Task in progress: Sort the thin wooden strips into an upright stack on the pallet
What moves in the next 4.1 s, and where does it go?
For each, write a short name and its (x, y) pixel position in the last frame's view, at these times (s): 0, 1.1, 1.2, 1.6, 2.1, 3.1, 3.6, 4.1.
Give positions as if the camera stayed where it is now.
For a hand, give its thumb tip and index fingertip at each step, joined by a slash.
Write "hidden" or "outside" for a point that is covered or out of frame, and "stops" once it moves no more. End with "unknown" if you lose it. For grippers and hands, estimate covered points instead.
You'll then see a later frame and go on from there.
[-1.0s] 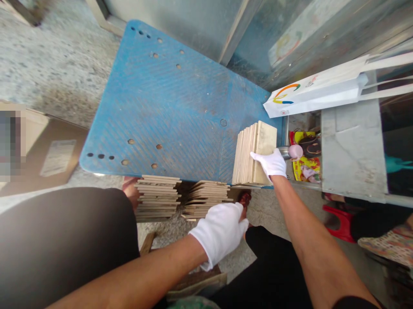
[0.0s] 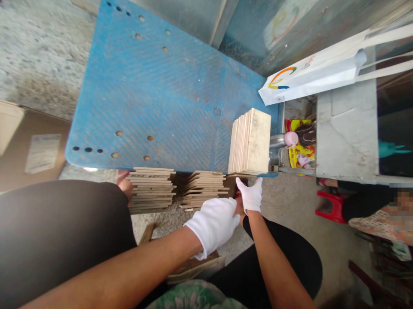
thin pale wooden board: hidden (247, 179) (249, 181) (257, 192) (280, 224) (251, 184) (270, 157) (262, 142)
left hand: (237, 215)/(234, 212) (231, 216)/(229, 212) (234, 214)/(230, 211) (244, 207)/(240, 202) (249, 219)/(249, 211) (248, 202)/(242, 211) (249, 203)/(244, 204) (241, 215)/(237, 211)

